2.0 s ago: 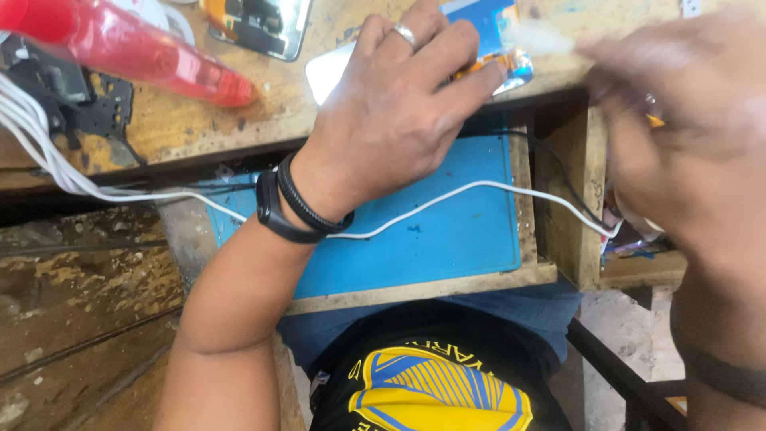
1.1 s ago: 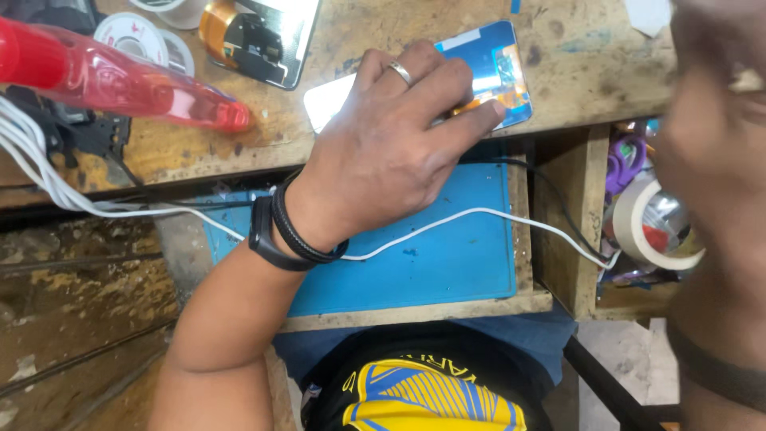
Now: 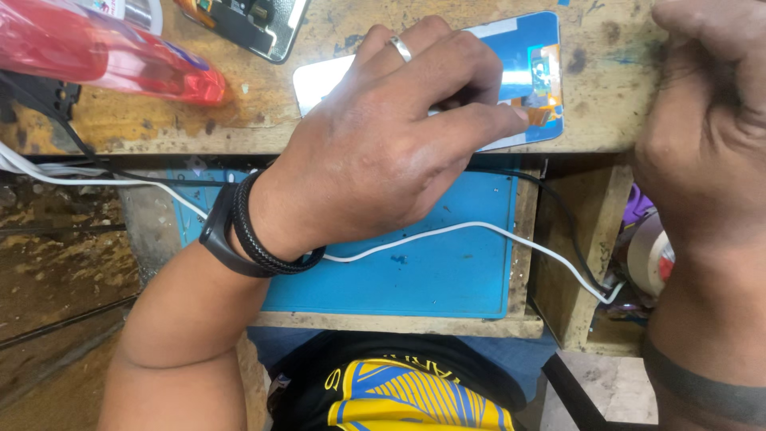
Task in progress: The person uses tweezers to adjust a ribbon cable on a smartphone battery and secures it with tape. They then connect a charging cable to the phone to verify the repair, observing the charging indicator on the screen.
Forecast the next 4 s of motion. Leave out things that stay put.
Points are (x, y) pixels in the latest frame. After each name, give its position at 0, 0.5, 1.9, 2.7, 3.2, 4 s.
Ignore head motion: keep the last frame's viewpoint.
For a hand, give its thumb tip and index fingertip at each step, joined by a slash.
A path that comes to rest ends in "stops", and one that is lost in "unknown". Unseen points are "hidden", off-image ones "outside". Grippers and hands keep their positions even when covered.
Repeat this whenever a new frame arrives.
silver and blue phone display panel with orange ribbon cable: (429, 89) (426, 87) (414, 98) (410, 93) (420, 90) (423, 70)
left hand: (456, 136)/(507, 122) (458, 134)/(494, 122) (453, 162)/(479, 123) (438, 159)/(455, 125) (446, 147)/(433, 71) (450, 128)/(459, 70)
right hand: (653, 84)/(629, 63) (656, 87)/(627, 66) (674, 44)/(648, 40) (682, 70)/(651, 38) (687, 40)/(688, 10) (683, 33)/outside

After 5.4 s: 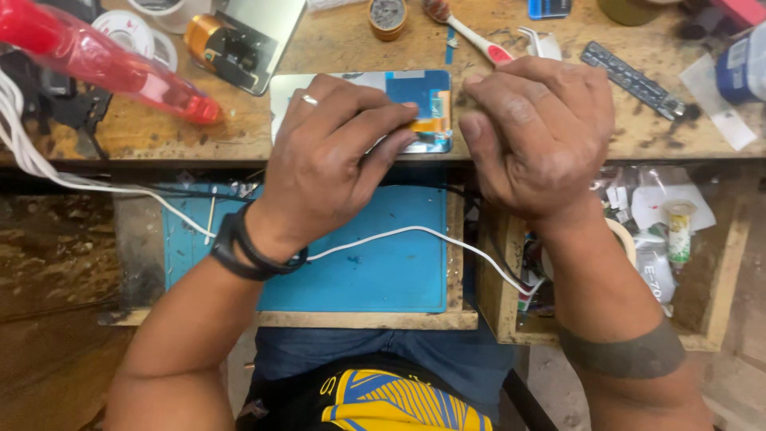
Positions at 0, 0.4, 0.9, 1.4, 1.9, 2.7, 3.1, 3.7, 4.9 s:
right hand: (465, 108)/(472, 86) (448, 138)/(450, 113) (459, 138)/(460, 118) (458, 139)/(464, 117) (462, 136)/(463, 114) (459, 133)/(463, 116) (458, 133)/(461, 116) (465, 142)/(466, 118) (475, 140)/(470, 121)

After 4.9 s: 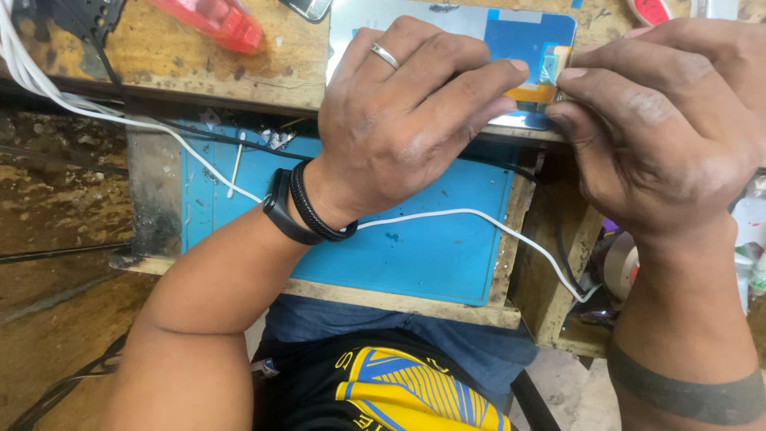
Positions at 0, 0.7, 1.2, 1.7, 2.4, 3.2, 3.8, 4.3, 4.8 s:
silver and blue phone display panel with orange ribbon cable: (450, 65) (451, 67) (449, 69) (447, 69) (448, 69) (451, 68) (448, 72) (457, 70) (467, 70)
spare phone screen with black end and copper flex: (309, 7) (309, 7) (309, 7) (309, 7) (309, 7) (309, 7) (309, 7) (309, 7) (324, 7)
left hand: (488, 108)/(511, 69) (490, 112)/(510, 72) (492, 116)/(509, 71) (491, 114)/(507, 73) (495, 117)/(508, 72) (497, 113)/(510, 72) (496, 118)/(510, 70) (495, 114)/(503, 65) (398, 18)/outside
right hand: (582, 120)/(585, 95) (567, 108)/(580, 91) (562, 103)/(579, 87) (549, 119)/(579, 82) (552, 114)/(571, 84) (578, 122)/(586, 100) (580, 119)/(584, 101) (591, 112)/(602, 96) (595, 102)/(612, 88)

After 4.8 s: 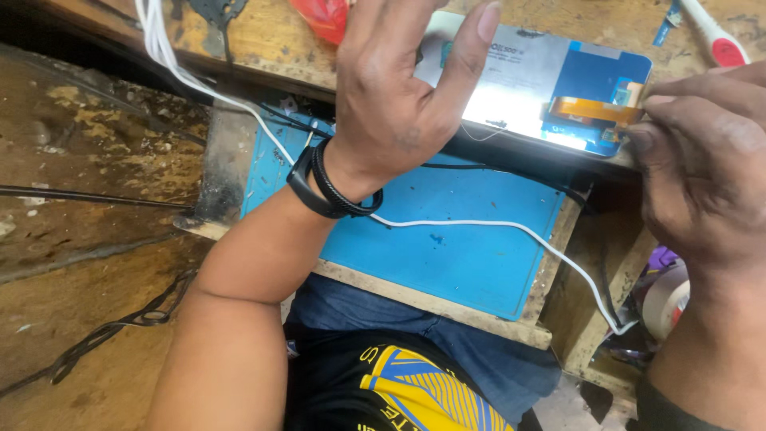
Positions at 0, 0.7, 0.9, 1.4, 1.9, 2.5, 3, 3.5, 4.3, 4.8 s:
spare phone screen with black end and copper flex: (411, 10) (433, 11) (429, 14) (409, 13) (405, 20) (408, 20) (420, 20) outside stops
left hand: (485, 17)/outside (459, 9)/outside (451, 7)/outside outside (450, 4)/outside (448, 1)/outside (464, 14)/(443, 10) (531, 133)/(561, 47) (545, 116)/(550, 92) (553, 147)/(589, 97)
right hand: (643, 130)/(661, 117) (639, 125)/(659, 120) (638, 125)/(659, 120) (636, 126)/(660, 122) (633, 127)/(654, 120) (640, 130)/(661, 118) (643, 134)/(658, 122) (643, 140)/(654, 118) (606, 144)/(645, 89) (606, 131)/(617, 113)

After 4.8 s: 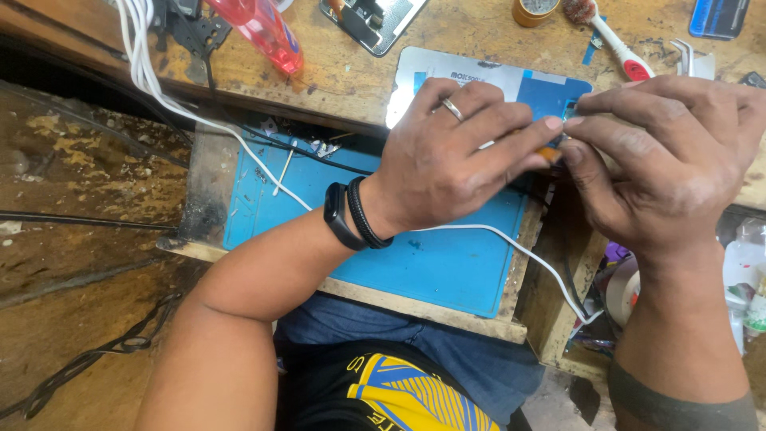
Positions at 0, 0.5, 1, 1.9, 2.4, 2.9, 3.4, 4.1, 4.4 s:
curved metal tweezers: (687, 61) (687, 61) (687, 61) (687, 61) (687, 61) (687, 61) (687, 61) (689, 106) (690, 125)
left hand: (526, 162)/(554, 118) (532, 154)/(567, 118) (529, 153)/(556, 116) (528, 161)/(550, 123) (529, 165)/(551, 125) (508, 153)/(543, 123) (511, 167)/(536, 134) (498, 148)/(545, 124) (503, 152)/(543, 128)
right hand: (570, 146)/(577, 130) (567, 152)/(574, 134) (578, 144)/(584, 138) (566, 166)/(572, 141) (572, 172)/(575, 146) (720, 138)/(687, 140) (749, 126)/(723, 131) (680, 160)/(674, 162) (658, 162)/(660, 153)

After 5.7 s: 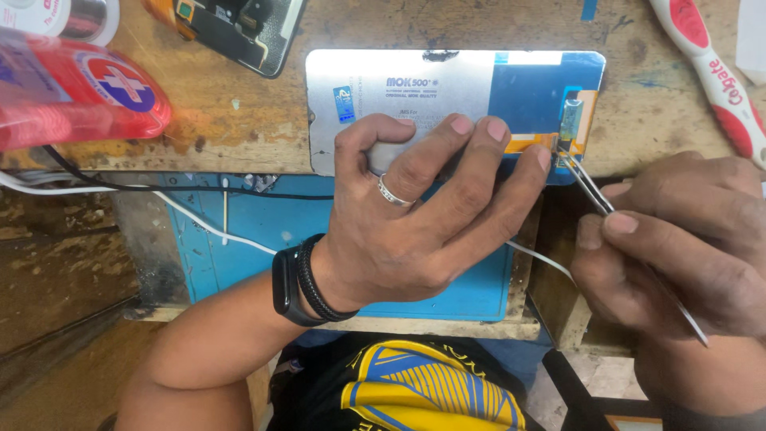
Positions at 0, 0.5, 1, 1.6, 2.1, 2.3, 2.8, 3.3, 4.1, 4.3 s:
curved metal tweezers: (631, 243) (611, 233) (604, 228) (607, 236) (649, 237) (643, 238) (648, 242) stops
right hand: (591, 227)/(624, 224) (574, 217)/(599, 216) (571, 215)/(595, 210) (572, 215)/(593, 211) (600, 218)/(631, 207) (598, 215)/(629, 207) (603, 213)/(640, 202) (601, 212)/(645, 205) (597, 213)/(627, 208) (602, 213)/(635, 209)

